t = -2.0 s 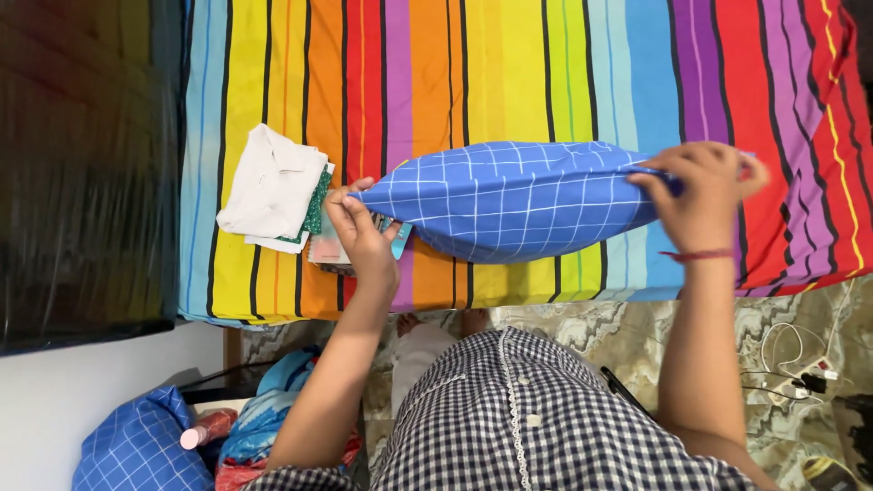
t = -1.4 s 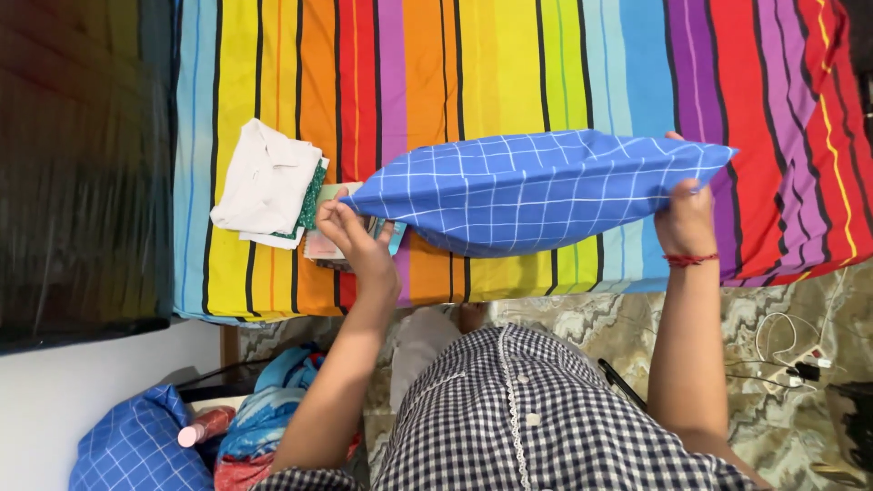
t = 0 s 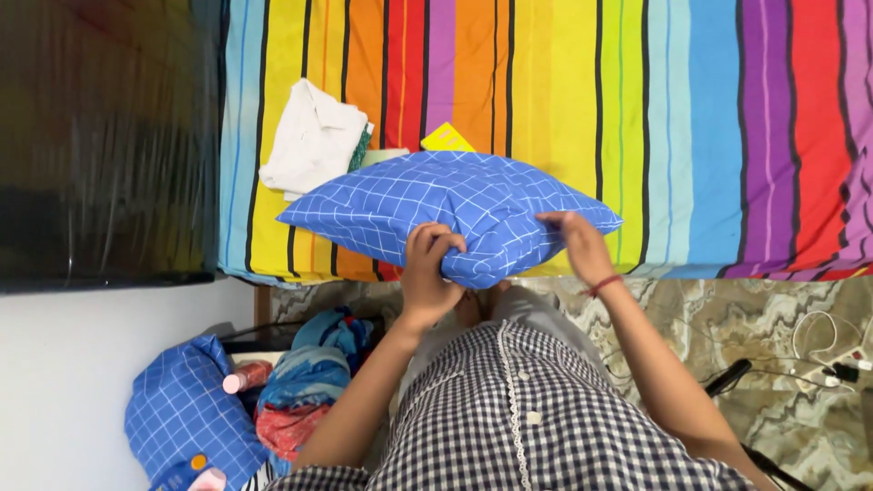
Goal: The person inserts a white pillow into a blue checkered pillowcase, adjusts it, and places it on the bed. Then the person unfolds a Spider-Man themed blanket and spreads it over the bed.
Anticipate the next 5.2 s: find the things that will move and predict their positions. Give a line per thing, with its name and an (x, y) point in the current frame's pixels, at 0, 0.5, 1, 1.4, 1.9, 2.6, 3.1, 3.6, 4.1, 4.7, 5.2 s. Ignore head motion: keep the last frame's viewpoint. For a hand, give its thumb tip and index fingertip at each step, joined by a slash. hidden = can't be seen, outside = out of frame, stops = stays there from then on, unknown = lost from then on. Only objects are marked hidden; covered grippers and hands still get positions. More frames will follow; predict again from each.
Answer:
blue checkered pillow: (450, 211) (468, 248) (464, 251) (473, 251) (550, 246) (606, 265) (597, 277) (587, 280) (597, 281) (605, 277) (597, 272)
left hand: (463, 273)/(463, 253) (496, 334)/(522, 317) (511, 337)/(538, 317) (535, 337)/(563, 316) (459, 181)/(469, 166) (534, 252)/(529, 256) (517, 259)/(522, 270) (503, 268)/(491, 273) (522, 284)/(510, 282) (522, 269)/(518, 275) (501, 262)/(500, 250)
right hand: (567, 215)/(538, 218) (545, 230)/(552, 227) (443, 258)/(439, 230) (477, 244)/(483, 220) (567, 208)/(558, 203) (611, 246)/(593, 244) (567, 216)/(558, 223) (550, 259)/(543, 250) (559, 262)/(551, 256) (635, 233)/(633, 238) (639, 210)/(631, 212)

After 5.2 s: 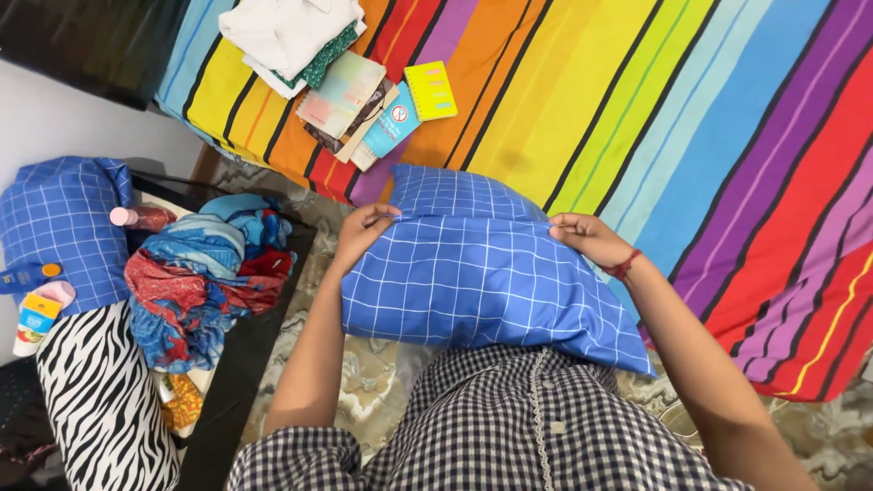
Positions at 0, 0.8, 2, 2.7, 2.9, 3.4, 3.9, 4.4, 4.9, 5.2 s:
blue checkered pillow: (477, 269) (483, 232) (552, 174) (560, 124) (558, 127) (502, 178) (494, 165) (423, 35) outside outside
left hand: (392, 215)/(399, 204) (383, 179)/(382, 156) (475, 161)/(436, 130) (371, 245)/(366, 238) (366, 239)/(366, 228) (332, 260)/(347, 254) (302, 221)/(310, 217) outside outside outside
right hand: (548, 230)/(541, 229) (599, 218)/(604, 201) (572, 236)/(641, 160) (600, 146)/(634, 170) (686, 134)/(701, 94) (635, 174)/(642, 145) (643, 166)/(650, 158) outside/(540, 24) outside outside

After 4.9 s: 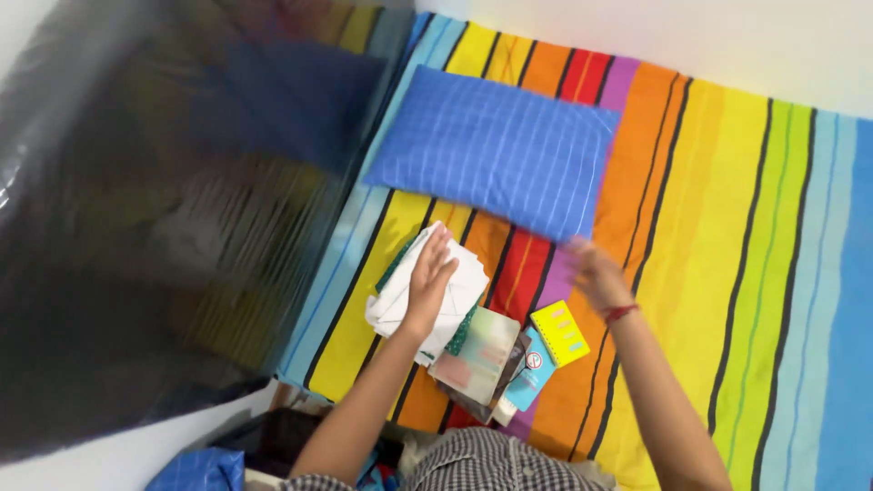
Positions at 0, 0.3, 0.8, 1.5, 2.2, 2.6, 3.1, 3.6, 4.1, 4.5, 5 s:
red and blue Spider-Man blanket: (375, 477) (375, 477) (375, 477) (375, 477) (375, 477) (375, 477) (375, 477) outside outside outside outside
left hand: (457, 261)/(438, 225) (476, 277)/(462, 240) (530, 395)/(504, 345) outside outside outside outside outside outside outside outside
right hand: (591, 243)/(589, 235) (572, 280)/(563, 264) (617, 367)/(586, 337) outside outside outside outside outside outside outside outside

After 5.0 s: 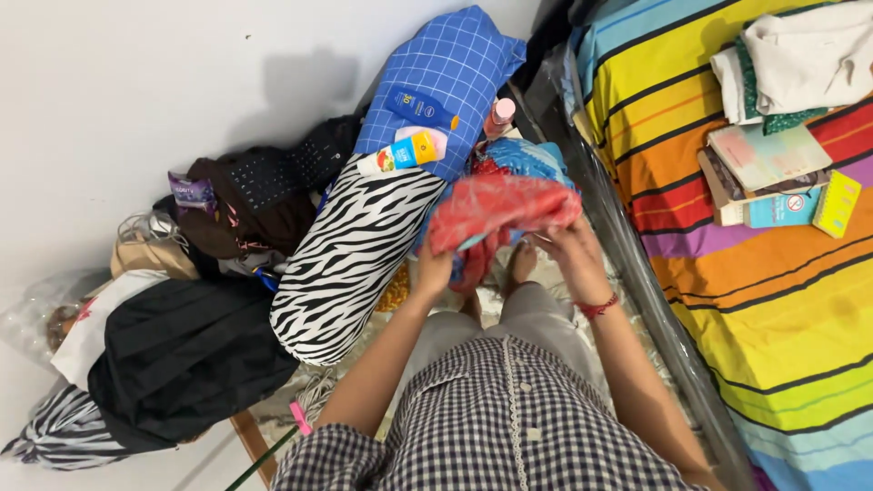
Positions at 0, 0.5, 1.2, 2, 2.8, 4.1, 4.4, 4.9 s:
red and blue Spider-Man blanket: (502, 211) (610, 228) (814, 314) (834, 335) outside outside outside outside
left hand: (453, 243)/(439, 223) (529, 247)/(529, 203) (626, 243)/(625, 222) (829, 258)/(816, 234) outside (767, 323)/(762, 286) (737, 286)/(727, 262) (788, 229)/(784, 222)
right hand: (547, 228)/(549, 202) (612, 273)/(626, 221) outside outside/(870, 384) (851, 286)/(850, 279) outside outside outside

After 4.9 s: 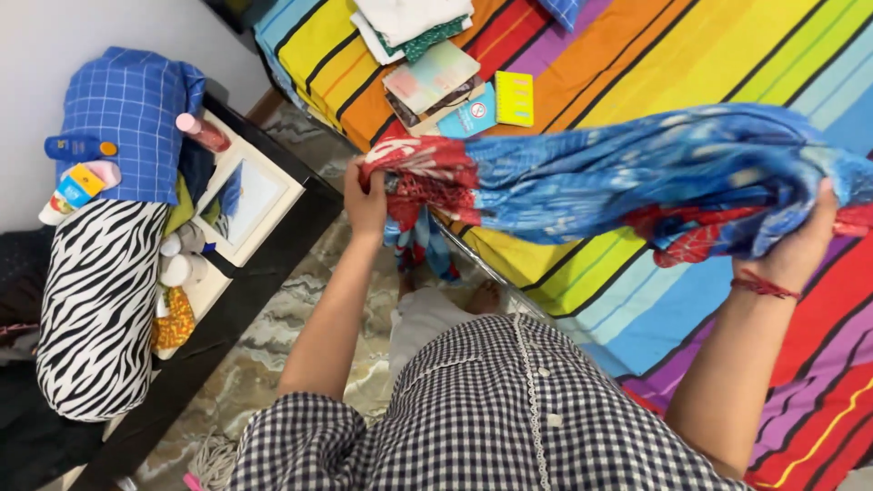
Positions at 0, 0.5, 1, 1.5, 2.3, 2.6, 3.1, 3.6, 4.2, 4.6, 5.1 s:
red and blue Spider-Man blanket: (600, 184) (587, 222) (583, 199) (580, 243) (604, 245) (599, 255) (603, 254) (590, 251) (581, 241) (545, 175) (557, 156)
left hand: (375, 169)/(376, 164) (432, 137)/(437, 128) (477, 158)/(480, 145) (549, 217)/(524, 156) (585, 234)/(606, 171) (594, 324)/(593, 247) (540, 268)/(550, 252) (483, 214)/(470, 184) (499, 174)/(523, 168) (545, 23)/outside (552, 10)/outside
right hand: (786, 179)/(764, 161) (760, 193)/(751, 186) (741, 208)/(732, 196) (686, 248)/(674, 241) (568, 259)/(571, 241) (634, 240)/(619, 237) (727, 277)/(742, 233) (720, 282)/(734, 266) (646, 269)/(661, 256) (592, 264)/(609, 251) (545, 185)/(605, 161)

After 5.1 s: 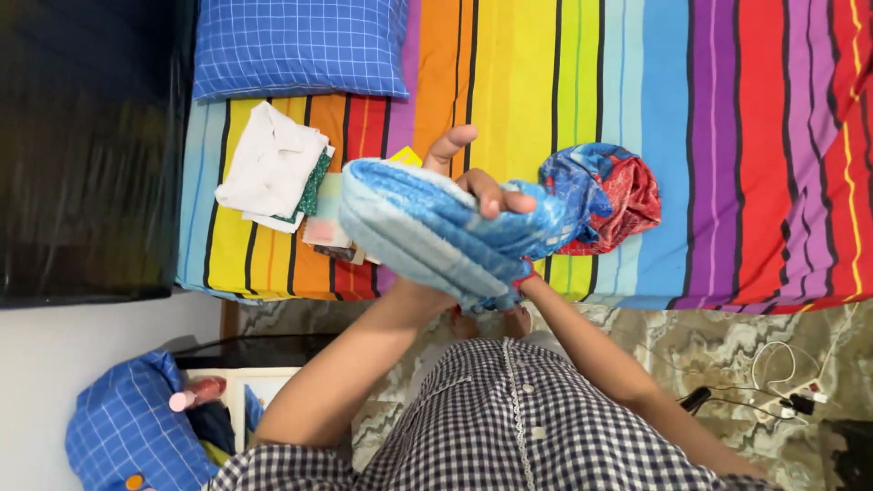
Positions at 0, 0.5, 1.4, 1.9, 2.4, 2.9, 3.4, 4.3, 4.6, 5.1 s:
red and blue Spider-Man blanket: (491, 225) (532, 208) (509, 168) (514, 165) (619, 119) (557, 163) (547, 168) (604, 120) (659, 72) (619, 151)
left hand: (419, 226)/(472, 139) (441, 196)/(448, 170) (508, 291)/(479, 277) (589, 280)/(577, 269) (595, 267)/(579, 253) (586, 258)/(574, 240) (567, 282)/(558, 264) (666, 137)/(656, 140) (688, 144)/(688, 116) (667, 262)/(675, 249)
right hand: (499, 242)/(525, 186) (483, 208)/(519, 147) (587, 242)/(592, 242) (618, 220)/(612, 231) (849, 153)/(821, 139) (640, 219)/(637, 219) (616, 174)/(661, 180) (739, 70)/(734, 73) (844, 34)/(807, 38) (808, 231)/(820, 236)

